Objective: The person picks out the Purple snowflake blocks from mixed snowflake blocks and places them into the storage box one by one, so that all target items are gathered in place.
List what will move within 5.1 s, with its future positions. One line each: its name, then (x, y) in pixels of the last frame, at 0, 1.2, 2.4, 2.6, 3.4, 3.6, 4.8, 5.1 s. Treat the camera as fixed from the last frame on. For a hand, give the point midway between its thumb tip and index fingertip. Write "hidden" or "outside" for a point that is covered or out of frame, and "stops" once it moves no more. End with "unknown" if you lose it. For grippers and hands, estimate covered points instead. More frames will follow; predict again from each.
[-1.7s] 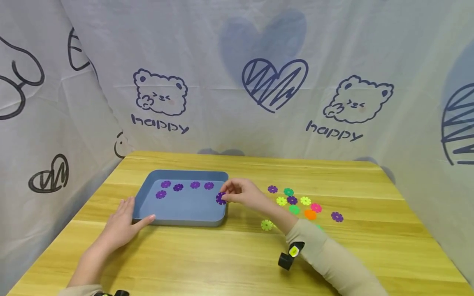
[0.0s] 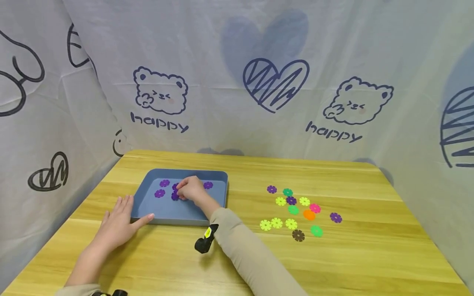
purple snowflake block: (272, 189) hidden (272, 189) (273, 189) (252, 183) (236, 183) (194, 195) (194, 196)
right hand: (180, 190) (242, 178) (268, 188) (269, 186) (250, 178) (235, 178) (196, 188) (199, 184)

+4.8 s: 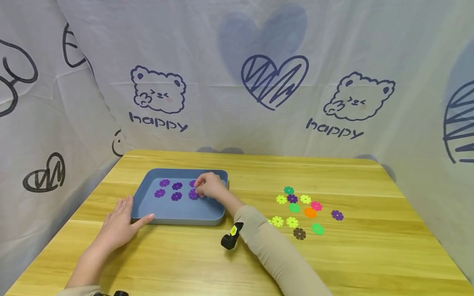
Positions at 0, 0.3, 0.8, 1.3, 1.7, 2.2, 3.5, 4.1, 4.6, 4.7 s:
purple snowflake block: (293, 199) (293, 199) (293, 199) (293, 199) (293, 199) (292, 198) (271, 194) (230, 187) (211, 192) (210, 191)
right hand: (196, 187) (199, 183) (228, 182) (268, 185) (288, 189) (284, 195) (264, 186) (226, 180) (206, 186) (205, 186)

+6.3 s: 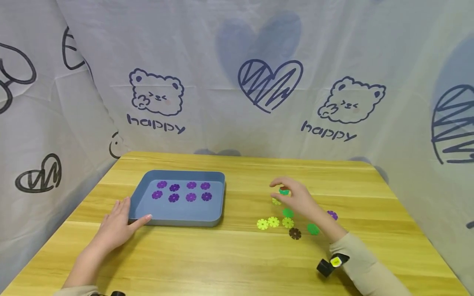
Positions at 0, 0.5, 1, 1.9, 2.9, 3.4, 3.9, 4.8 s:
purple snowflake block: (332, 215) (332, 215) (333, 214) (327, 210) (263, 192) (223, 185) (185, 187) (160, 200)
right hand: (267, 189) (310, 198) (323, 206) (319, 204) (259, 185) (222, 179) (187, 181) (163, 196)

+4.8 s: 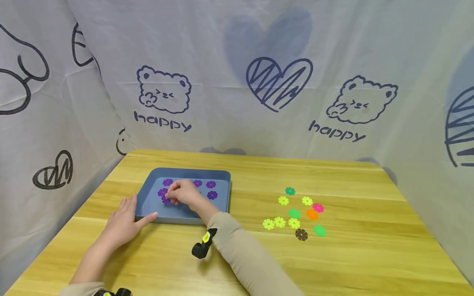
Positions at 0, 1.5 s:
right hand: (169, 193) (211, 171)

